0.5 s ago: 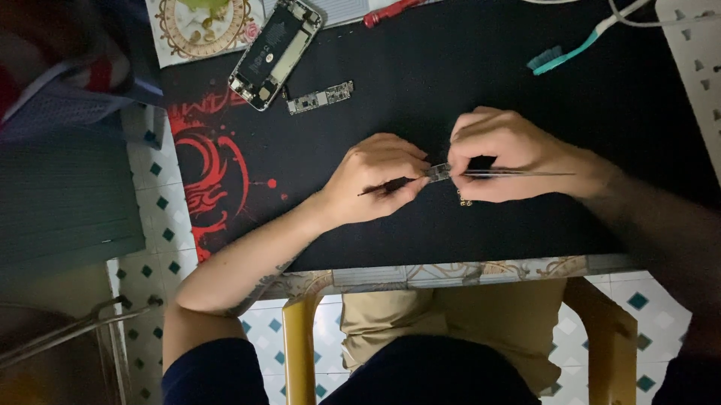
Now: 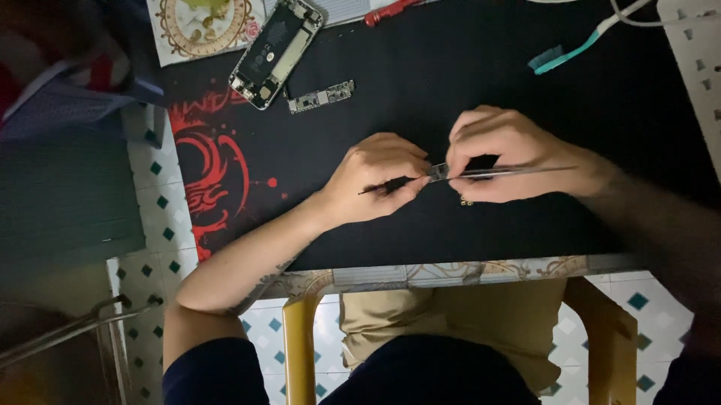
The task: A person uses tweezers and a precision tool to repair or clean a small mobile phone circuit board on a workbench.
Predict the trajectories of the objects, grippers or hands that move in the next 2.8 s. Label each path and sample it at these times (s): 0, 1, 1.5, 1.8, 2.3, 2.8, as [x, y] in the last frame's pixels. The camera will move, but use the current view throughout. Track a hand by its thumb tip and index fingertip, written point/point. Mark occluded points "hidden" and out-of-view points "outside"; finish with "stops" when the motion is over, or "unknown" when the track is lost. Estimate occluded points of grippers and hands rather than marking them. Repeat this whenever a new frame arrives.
metal tweezers: [514, 171] [512, 173] [518, 182] [508, 185] [511, 177] [521, 157]
thin black precision tool: [389, 185] [380, 178] [379, 177] [379, 177] [379, 178] [375, 202]
small phone circuit board with flex cable: [440, 172] [435, 178] [436, 175] [436, 176] [432, 179] [429, 209]
left hand: [429, 177]/[425, 186] [418, 176]/[411, 187] [418, 178]/[408, 187] [419, 175]/[408, 187] [418, 178]/[407, 190] [413, 204]/[397, 214]
right hand: [454, 172]/[465, 189] [461, 176]/[467, 193] [461, 186]/[470, 200] [461, 186]/[469, 199] [449, 186]/[457, 197] [459, 160]/[460, 160]

